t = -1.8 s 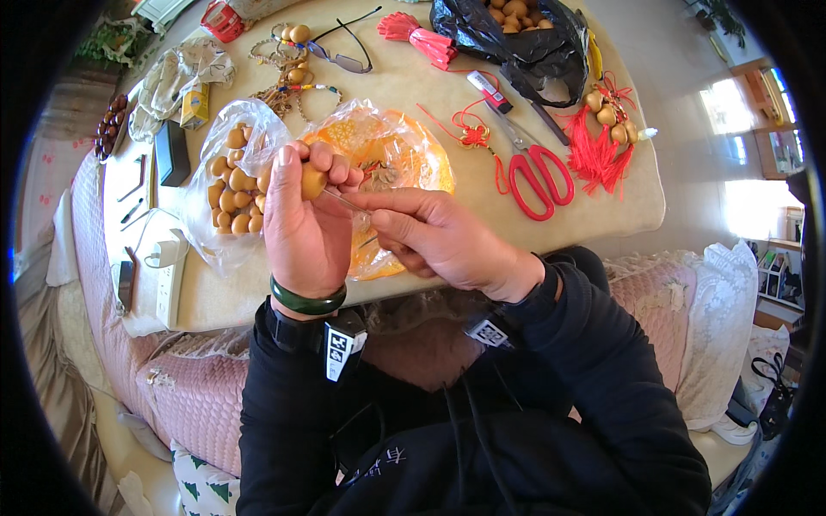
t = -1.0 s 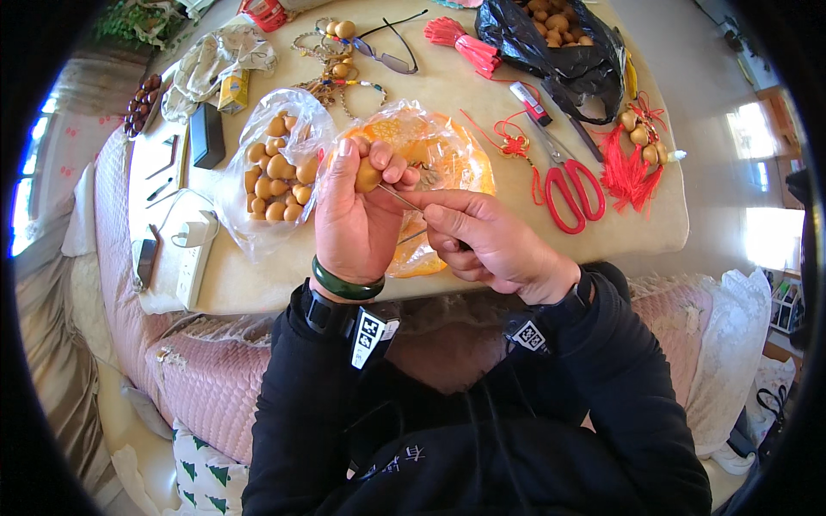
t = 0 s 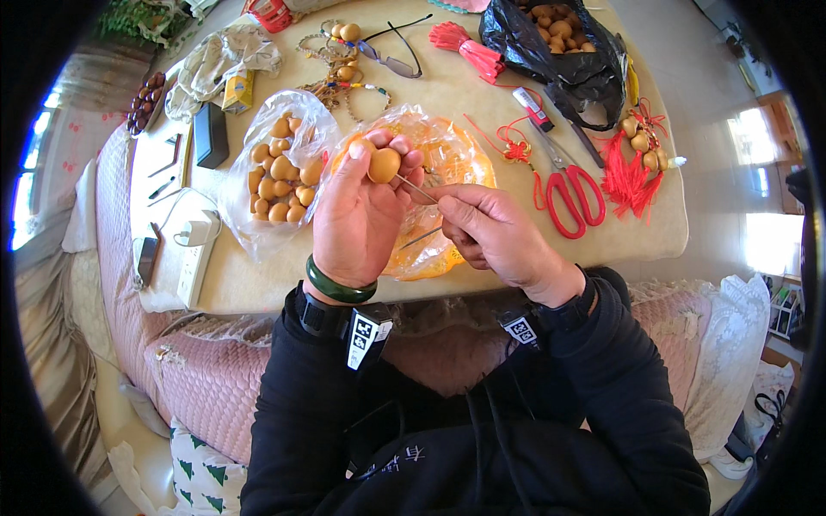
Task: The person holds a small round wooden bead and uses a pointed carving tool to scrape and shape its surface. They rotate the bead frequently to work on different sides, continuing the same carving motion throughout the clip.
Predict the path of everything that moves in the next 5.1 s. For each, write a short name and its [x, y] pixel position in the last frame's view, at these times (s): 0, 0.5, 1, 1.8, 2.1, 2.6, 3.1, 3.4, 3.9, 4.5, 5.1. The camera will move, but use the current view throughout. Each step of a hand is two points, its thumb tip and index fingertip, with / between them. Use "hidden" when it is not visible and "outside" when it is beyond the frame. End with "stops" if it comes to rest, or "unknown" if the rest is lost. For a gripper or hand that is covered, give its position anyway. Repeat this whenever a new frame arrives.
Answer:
small tan gourd-shaped wooden bead: [381, 164] [386, 157] [372, 158] [374, 164] [373, 167] [379, 168] [384, 170] [386, 170] [393, 168] [395, 167] [377, 182]
pointed carving tool with dark handle: [441, 204] [450, 197] [453, 189] [491, 159] [479, 181] [446, 199] [446, 198] [445, 198] [448, 197] [447, 199] [435, 219]
right hand: [436, 209]/[417, 212] [446, 206]/[437, 197] [453, 199]/[440, 190] [489, 169]/[487, 152] [485, 190]/[480, 174] [454, 216]/[439, 186] [458, 216]/[441, 188] [457, 213]/[439, 188] [452, 209]/[435, 190] [453, 213]/[438, 191] [434, 224]/[417, 221]

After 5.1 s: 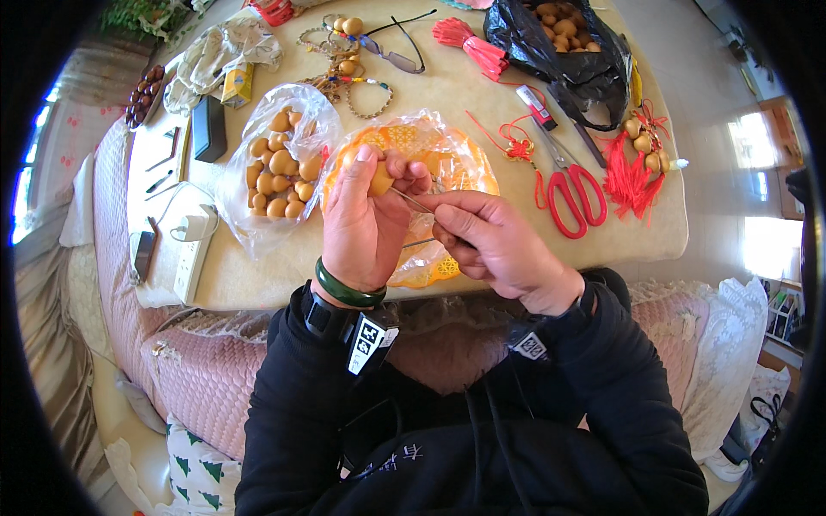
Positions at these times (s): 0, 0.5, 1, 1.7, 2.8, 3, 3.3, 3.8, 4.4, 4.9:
left hand: [363, 153]/[380, 156] [357, 152]/[371, 158] [348, 150]/[362, 161] [349, 152]/[365, 160] [358, 153]/[371, 156] [352, 152]/[366, 161] [353, 152]/[366, 165] [350, 151]/[370, 155] [345, 150]/[365, 159] [344, 150]/[362, 160]
right hand: [436, 222]/[418, 218] [439, 220]/[415, 205] [432, 227]/[409, 205] [427, 223]/[412, 188] [430, 231]/[415, 196] [422, 233]/[406, 205] [433, 224]/[410, 190] [433, 221]/[418, 187] [424, 238]/[405, 207] [428, 232]/[408, 211]

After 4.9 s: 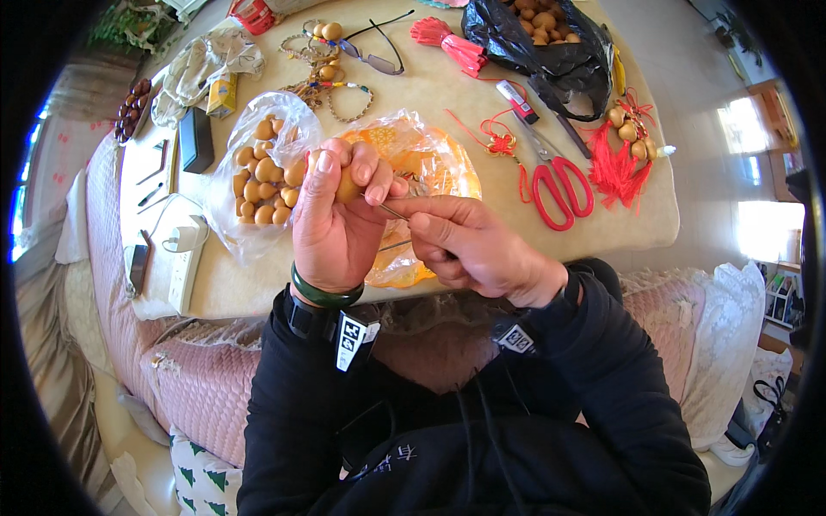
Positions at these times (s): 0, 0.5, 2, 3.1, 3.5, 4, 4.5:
left hand: [322, 155]/[339, 164] [339, 157]/[355, 161] [332, 158]/[351, 168] [324, 159]/[347, 162] [328, 158]/[349, 161] [322, 157]/[347, 165] [316, 156]/[340, 164]
right hand: [410, 231]/[390, 211] [413, 223]/[399, 189] [415, 222]/[383, 215] [437, 230]/[396, 230] [435, 223]/[395, 217] [424, 221]/[389, 220] [402, 231]/[384, 201]

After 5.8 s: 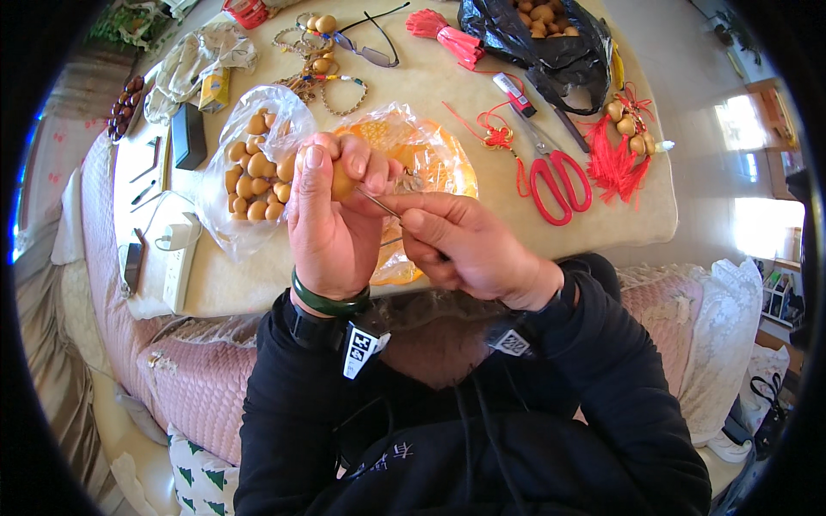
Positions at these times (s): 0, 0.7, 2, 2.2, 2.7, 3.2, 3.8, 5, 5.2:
small tan gourd-shaped wooden bead: [339, 181] [345, 183] [348, 177] [345, 177] [332, 173] [349, 176] [348, 174] [356, 164] [357, 156]
pointed carving tool with dark handle: [403, 221] [411, 226] [407, 211] [404, 208] [397, 204] [404, 202] [411, 213] [408, 194] [417, 192]
left hand: [312, 150]/[335, 161] [319, 150]/[340, 158] [320, 151]/[344, 156] [317, 153]/[339, 152] [304, 149]/[327, 149] [318, 151]/[341, 150] [324, 148]/[345, 150] [331, 148]/[356, 138] [332, 147]/[368, 136]
right hand: [414, 217]/[374, 206] [417, 217]/[379, 215] [422, 205]/[390, 195] [407, 211]/[381, 202] [400, 222]/[383, 189] [405, 213]/[393, 190] [429, 207]/[400, 206] [409, 205]/[400, 181] [421, 192]/[399, 186]

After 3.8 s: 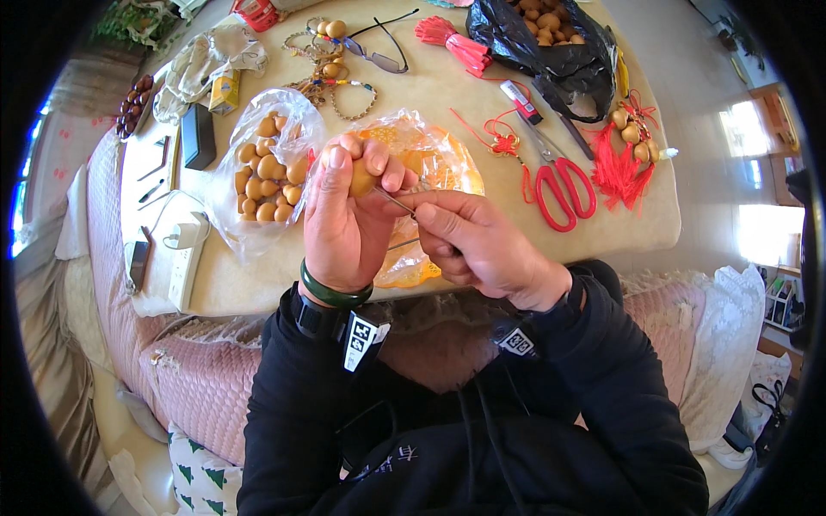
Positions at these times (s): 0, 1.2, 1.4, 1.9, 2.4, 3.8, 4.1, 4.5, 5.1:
small tan gourd-shaped wooden bead: [359, 178] [366, 168] [367, 161] [370, 152] [370, 148] [364, 156] stops
pointed carving tool with dark handle: [419, 217] [417, 199] [426, 197] [429, 192] [435, 192] [422, 190] [418, 192] [419, 198] [420, 184]
left hand: [336, 152]/[357, 154] [342, 152]/[366, 143] [344, 151]/[378, 141] [361, 155]/[386, 136] [370, 152]/[390, 139] [347, 149]/[384, 136] [347, 152]/[384, 138] [355, 156]/[385, 138] [364, 157]/[384, 139]
right hand: [438, 211]/[409, 210] [417, 209]/[408, 186] [430, 196]/[408, 191] [434, 191]/[404, 198] [437, 191]/[411, 199] [422, 192]/[408, 193] [419, 191]/[405, 195] [423, 197]/[403, 215] [419, 198]/[417, 189]

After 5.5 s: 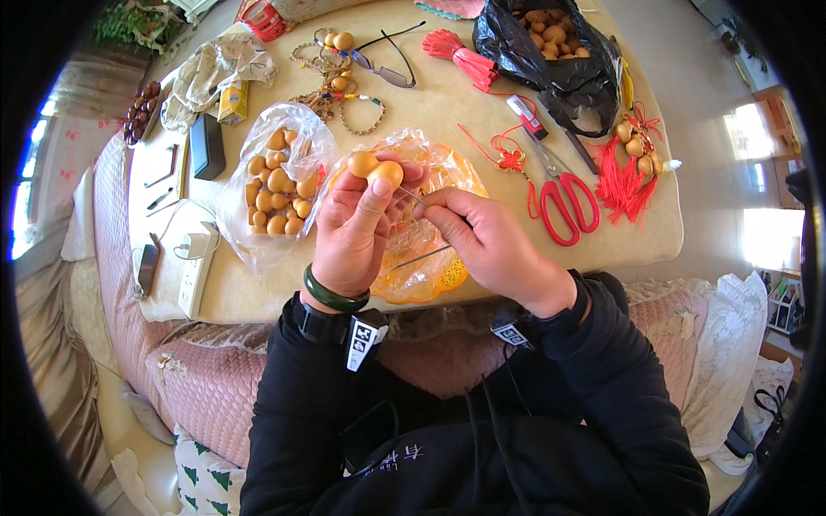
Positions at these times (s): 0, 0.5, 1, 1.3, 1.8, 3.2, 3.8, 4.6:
pointed carving tool with dark handle: [429, 206] [428, 206] [429, 207] [433, 210] [427, 217] [425, 216] [442, 224] [433, 219]
left hand: [377, 179]/[395, 154] [377, 180]/[389, 161] [376, 175]/[393, 160] [379, 178]/[396, 159] [364, 180]/[383, 166] [366, 175]/[395, 165] [373, 181]/[405, 174] [373, 176]/[406, 163]
right hand: [428, 217]/[423, 216] [427, 216]/[420, 216] [430, 218]/[424, 211] [430, 221]/[422, 219] [426, 225]/[418, 228] [430, 220]/[430, 216] [440, 236]/[434, 240] [433, 219]/[430, 225]

